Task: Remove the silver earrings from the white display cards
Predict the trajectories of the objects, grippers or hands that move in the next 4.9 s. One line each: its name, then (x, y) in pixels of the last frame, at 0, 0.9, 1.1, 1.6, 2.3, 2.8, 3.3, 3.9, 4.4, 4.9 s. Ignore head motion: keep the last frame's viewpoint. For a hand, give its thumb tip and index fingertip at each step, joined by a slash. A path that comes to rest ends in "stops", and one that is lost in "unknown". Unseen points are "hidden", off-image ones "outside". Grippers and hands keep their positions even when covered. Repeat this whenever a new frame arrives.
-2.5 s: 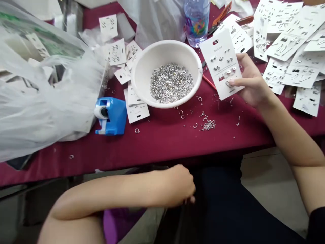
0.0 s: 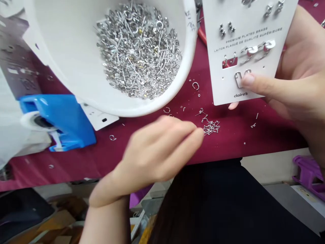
white display card with silver earrings: (246, 34) (240, 36) (238, 40) (228, 44) (228, 59) (227, 67) (228, 75) (206, 108) (171, 162) (147, 154)
left hand: (190, 144)/(203, 137) (197, 133)/(196, 133) (198, 131)/(194, 133) (201, 134)/(208, 141) (205, 131)/(202, 132) (204, 126)/(204, 131) (199, 120)/(194, 124) (210, 134)/(206, 125) (214, 160)/(204, 140) (188, 171)/(188, 154)
right hand: (232, 83)/(243, 18) (232, 89)/(234, 25) (234, 88)/(229, 29) (230, 101)/(222, 41) (228, 112)/(220, 73) unknown

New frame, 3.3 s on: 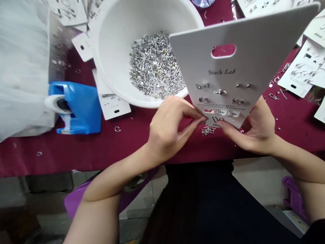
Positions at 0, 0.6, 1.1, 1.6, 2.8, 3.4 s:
white display card with silver earrings: (223, 85) (209, 104) (174, 149) (162, 131) (159, 120) (116, 144)
left hand: (201, 115)/(198, 117) (209, 126)/(206, 120) (210, 147)/(202, 137) (193, 143)/(190, 141) (190, 136)/(187, 145) (172, 156)/(161, 153)
right hand: (219, 127)/(216, 106) (221, 130)/(219, 113) (278, 72)/(274, 63) (294, 50)/(294, 37) (294, 63)/(296, 67) (232, 119)/(231, 122)

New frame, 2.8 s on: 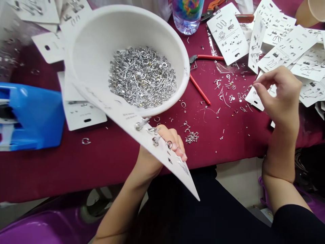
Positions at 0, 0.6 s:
white display card with silver earrings: (142, 132) (91, 159)
left hand: (172, 146)/(170, 154) (154, 166)/(142, 165)
right hand: (253, 87)/(254, 89) (212, 128)/(211, 131)

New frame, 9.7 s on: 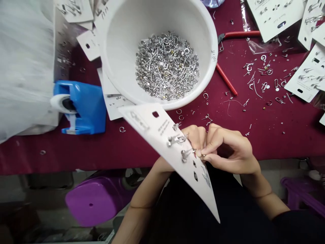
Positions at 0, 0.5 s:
right hand: (200, 162)/(205, 159) (245, 133)/(236, 137)

